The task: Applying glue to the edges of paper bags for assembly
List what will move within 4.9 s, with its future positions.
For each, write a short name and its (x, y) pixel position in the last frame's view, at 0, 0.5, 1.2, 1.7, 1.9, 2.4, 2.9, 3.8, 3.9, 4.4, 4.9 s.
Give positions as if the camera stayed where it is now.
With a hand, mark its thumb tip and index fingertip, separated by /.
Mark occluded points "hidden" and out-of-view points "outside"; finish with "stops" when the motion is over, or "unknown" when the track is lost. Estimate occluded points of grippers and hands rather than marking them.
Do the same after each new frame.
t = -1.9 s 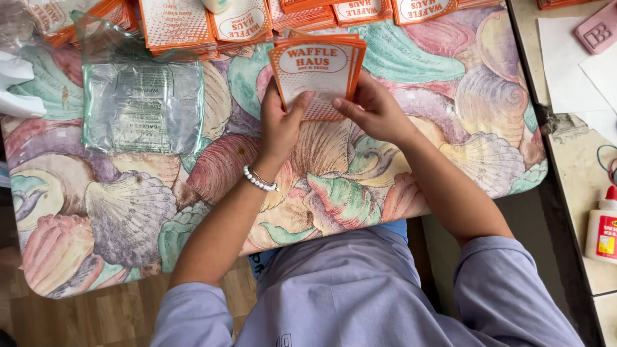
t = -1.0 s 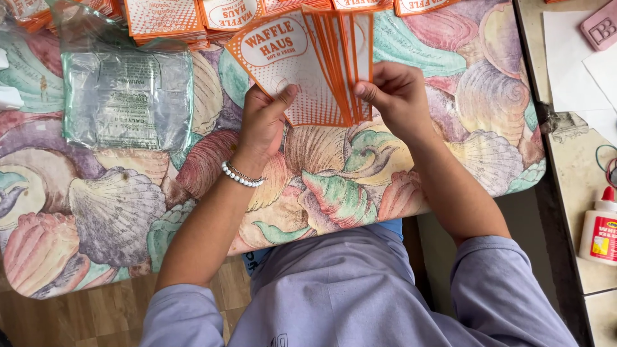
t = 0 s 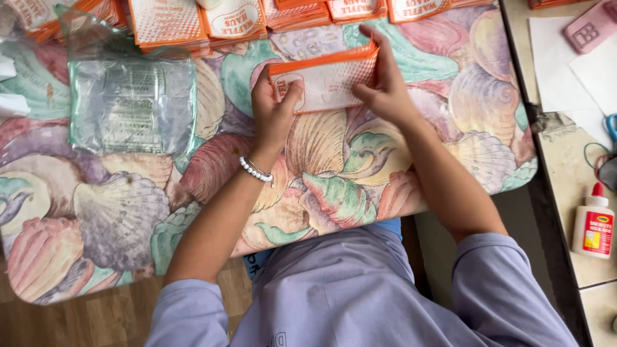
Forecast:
stack of orange and white paper bags: (324, 81) (337, 59) (326, 84) (330, 89) (330, 88) (331, 54) (319, 74) stops
left hand: (299, 80)/(292, 75) (303, 80)/(300, 74) (316, 91)/(305, 79) (310, 88)/(308, 73) (304, 91)/(310, 75) (305, 90)/(259, 37) (298, 84)/(296, 69) (287, 87)/(284, 61) (289, 88)/(282, 57) (294, 88)/(270, 54) (298, 86)/(283, 61)
right hand: (359, 90)/(359, 32) (347, 77)/(358, 63) (327, 74)/(340, 51) (330, 73)/(334, 68) (339, 67)/(336, 67) (333, 71)/(335, 71) (312, 104)/(304, 83) (315, 98)/(314, 95) (319, 96)/(317, 89) (325, 95)/(323, 88) (318, 105)/(318, 94)

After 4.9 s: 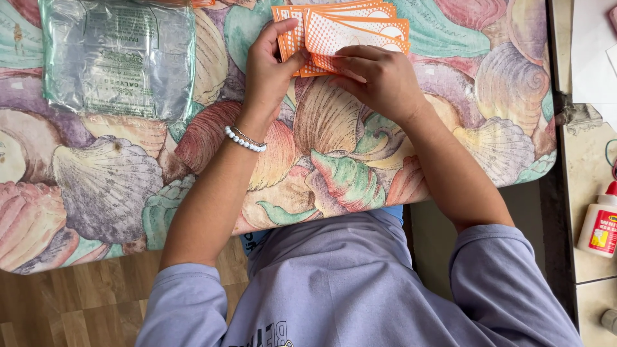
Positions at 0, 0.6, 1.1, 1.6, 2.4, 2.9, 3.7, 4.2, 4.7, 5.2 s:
stack of orange and white paper bags: (339, 39) (340, 39) (332, 33) (331, 29) (341, 31) (350, 18) (346, 23) stops
small white-capped jar: (609, 319) (609, 319) (609, 319) (609, 319) (609, 319) (609, 319) (609, 319) (611, 212) (352, 17) (357, 25)
left hand: (312, 53)/(297, 21) (300, 45)/(292, 17) (306, 51)/(282, 11) (284, 49)/(280, 21) (293, 47)/(293, 33) (335, 59)/outside (332, 62)/outside (331, 58)/(317, 33) (331, 59)/outside (325, 142)/(303, 76)
right hand: (334, 76)/(335, 64) (340, 62)/(340, 56) (375, 47)/(375, 18) (369, 65)/(440, 4) (371, 40)/(376, 8) (381, 24)/outside outside (584, 208)/(606, 211) (342, 38)/(361, 21) (339, 142)/(345, 97)

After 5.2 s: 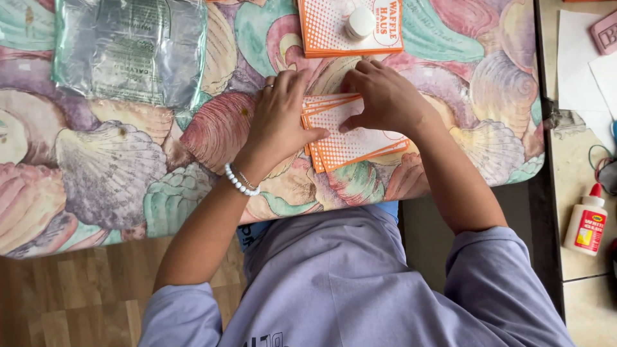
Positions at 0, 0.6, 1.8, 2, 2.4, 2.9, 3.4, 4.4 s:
Waffle Haus paper bag: (359, 133) (367, 88) (365, 103) (371, 106) (416, 103) (388, 106) (389, 121) (393, 137)
Waffle Haus paper bag: hidden hidden (283, 114) (240, 113) stops
Waffle Haus paper bag: hidden hidden (321, 111) (325, 112) (351, 108) (319, 115) (312, 110) (312, 110)
Waffle Haus paper bag: hidden hidden hidden hidden hidden hidden (352, 104) (355, 117)
left hand: (328, 135)/(309, 69) (347, 130)/(332, 121) (302, 148)/(308, 107) (325, 161)/(330, 118) (351, 161)/(356, 119) (307, 167)/(318, 130) (348, 172)/(363, 141) (359, 176)/(362, 141)
right hand: (341, 136)/(348, 93) (382, 124)/(428, 82) (381, 101)/(380, 88) (388, 105)/(392, 86) (435, 98)/(441, 87) (407, 97)/(418, 72) (410, 124)/(433, 90) (397, 132)/(418, 123)

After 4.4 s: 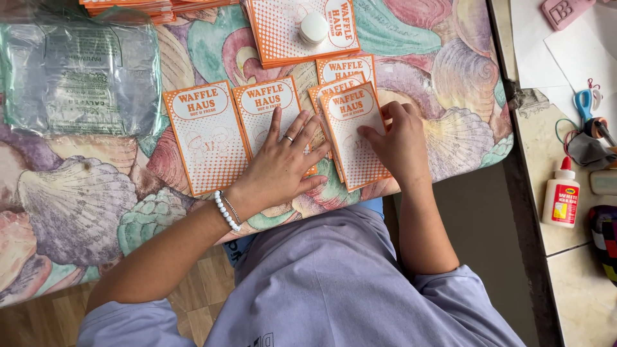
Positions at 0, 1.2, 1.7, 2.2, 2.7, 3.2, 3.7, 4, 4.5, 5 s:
white glue bottle with red tip: (561, 199) (561, 199) (561, 199) (561, 199) (561, 199) (561, 199) (561, 199) (561, 193) (580, 215) (616, 217)
Waffle Haus paper bag: (360, 136) (351, 117) (410, 96) (434, 109) (437, 109) (437, 114) (460, 118) stops
Waffle Haus paper bag: (323, 120) (319, 118) (373, 95) (385, 92) stops
left hand: (329, 180)/(329, 144) (294, 176)/(297, 133) (310, 178)/(321, 150) (370, 166)/(389, 127) (401, 165)/(415, 141) (406, 171)/(417, 149) (407, 178)/(417, 156) (400, 180)/(415, 156) stops
right hand: (364, 130)/(383, 119) (362, 114)/(367, 115) (412, 94)/(419, 91) (438, 104)/(455, 74) (416, 163)/(420, 159) (449, 153)/(470, 138) (512, 149)/(534, 142) (533, 196)/(578, 189) (569, 212)/(595, 212) unknown

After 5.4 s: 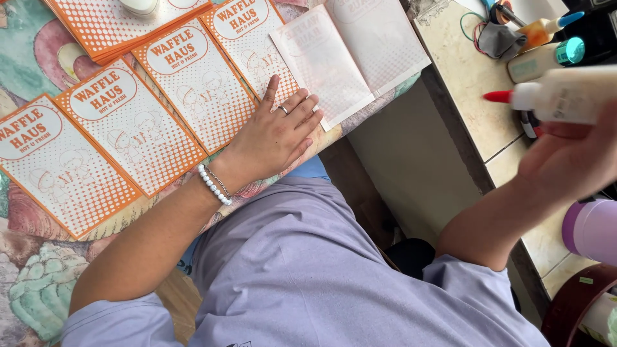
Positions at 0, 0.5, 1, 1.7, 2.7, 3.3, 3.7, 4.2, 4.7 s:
white glue bottle with red tip: (569, 96) (412, 113) (394, 104) (375, 116) (411, 97) (411, 98) (434, 88) (470, 117) (452, 106)
Waffle Haus paper bag: (349, 52) (349, 52) (349, 52) (349, 52) (349, 52) (349, 52) (349, 52) (353, 53) (323, 52)
left hand: (312, 141)/(322, 113) (319, 141)/(329, 118) (319, 142)/(328, 123) (320, 140)/(322, 125) (315, 139)/(321, 125) (317, 147)/(322, 124) (319, 150)/(323, 124) (321, 91)/(337, 76) (320, 115)/(333, 94)
right hand: (616, 109)/outside (393, 123)/(410, 114) (373, 111)/(384, 104) (360, 112)/(372, 123) (393, 93)/(400, 103) (399, 89)/(402, 100) (423, 83)/(427, 92) (471, 111)/(469, 115) (450, 103)/(448, 105)

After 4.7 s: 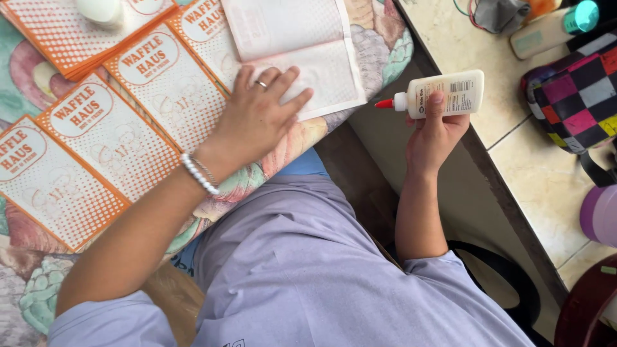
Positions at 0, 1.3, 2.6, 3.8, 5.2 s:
white glue bottle with red tip: (440, 95) (362, 101) (406, 69) (451, 45) (485, 84)
Waffle Haus paper bag: (294, 50) (286, 62) (286, 62) (286, 62) (321, 81)
left hand: (298, 115)/(310, 93) (297, 136)/(299, 92) (295, 134)/(298, 90) (294, 134)/(298, 91) (356, 140)/(340, 72)
right hand: (438, 92)/(437, 93) (340, 105)/(352, 112) (387, 67)/(405, 63) (437, 41)/(454, 34) (444, 106)/(477, 100)

